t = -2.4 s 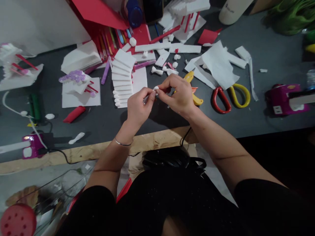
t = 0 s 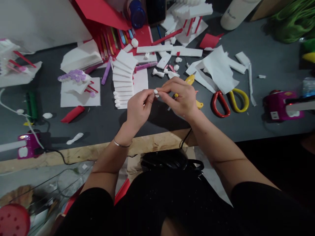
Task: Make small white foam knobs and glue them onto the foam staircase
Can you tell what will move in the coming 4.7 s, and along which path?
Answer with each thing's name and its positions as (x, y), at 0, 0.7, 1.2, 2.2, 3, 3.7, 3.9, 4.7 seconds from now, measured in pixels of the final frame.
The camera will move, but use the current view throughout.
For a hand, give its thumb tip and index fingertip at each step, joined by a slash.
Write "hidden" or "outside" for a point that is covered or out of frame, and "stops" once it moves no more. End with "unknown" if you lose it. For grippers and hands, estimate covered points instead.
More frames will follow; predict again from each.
left hand: (155, 94)/(157, 96) (157, 95)/(155, 99) (156, 95)/(156, 100) (158, 95)/(155, 100) (156, 95)/(153, 100) (155, 96)/(155, 99) (154, 95)/(154, 98) (156, 96)/(154, 101)

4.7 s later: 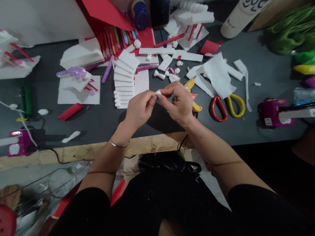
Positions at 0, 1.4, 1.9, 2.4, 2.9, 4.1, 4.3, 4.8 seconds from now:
right hand: (157, 96)/(158, 96) (158, 95)/(157, 96) (158, 94)/(152, 92) (156, 95)/(151, 93) (155, 96)/(154, 95) (158, 97)/(153, 96) (159, 95)/(155, 94) (159, 96)/(158, 97)

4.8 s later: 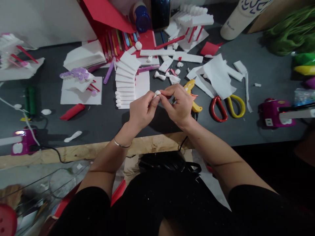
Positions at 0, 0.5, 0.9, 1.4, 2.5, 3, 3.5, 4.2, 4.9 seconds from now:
right hand: (160, 96)/(159, 98) (157, 99)/(152, 95) (157, 96)/(155, 96) (158, 95)/(158, 96) (158, 98)/(151, 95) (157, 99)/(153, 95) (156, 97)/(154, 95) (158, 96)/(156, 97) (156, 99)/(153, 98)

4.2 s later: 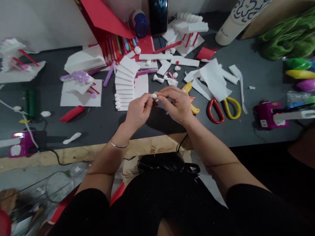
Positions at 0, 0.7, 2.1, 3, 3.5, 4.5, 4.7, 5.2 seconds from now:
twisted white foam scrap: hidden hidden hidden (155, 102) (157, 98) (146, 105) (145, 105) hidden
left hand: (154, 98)/(156, 103) (155, 100)/(153, 107) (154, 97)/(157, 96) (155, 94)/(155, 91) (153, 94)/(154, 97) (158, 104)/(160, 94) (159, 105)/(161, 96) (155, 100)/(153, 89)
right hand: (156, 98)/(154, 99) (154, 101)/(152, 100) (154, 98)/(151, 98) (159, 93)/(156, 93) (160, 92)/(156, 94) (160, 103)/(165, 95) (160, 102)/(168, 94) (157, 99)/(155, 92)

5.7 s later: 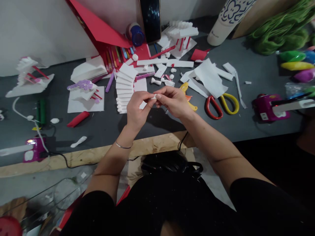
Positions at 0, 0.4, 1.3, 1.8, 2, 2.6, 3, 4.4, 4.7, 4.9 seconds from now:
left hand: (157, 100)/(154, 99) (155, 100)/(152, 101) (155, 99)/(150, 99) (153, 97)/(150, 102) (154, 99)/(151, 103) (156, 95)/(150, 99) (157, 96)/(150, 99) (157, 97)/(148, 93) (160, 106)/(155, 95) (160, 108)/(157, 99)
right hand: (155, 97)/(154, 97) (154, 97)/(154, 98) (154, 97)/(155, 97) (153, 103)/(152, 96) (152, 102)/(154, 99) (151, 100)/(152, 96) (154, 100)/(152, 98) (156, 99)/(158, 96) (155, 104)/(157, 94) (154, 107)/(156, 95)

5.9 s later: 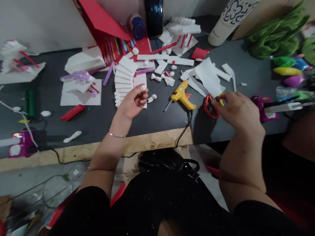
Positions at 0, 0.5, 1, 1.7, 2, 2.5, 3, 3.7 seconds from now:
red and yellow handled scissors: (216, 98) (213, 98) (215, 101) (163, 96) (162, 98) (162, 98) (163, 99) (164, 100)
right hand: (212, 104)/(216, 103) (215, 109)/(217, 103) (214, 105)/(218, 104) (153, 105)/(161, 91) (154, 106)/(160, 94) (154, 107)/(160, 95) (152, 108)/(161, 97) (152, 108)/(160, 99)

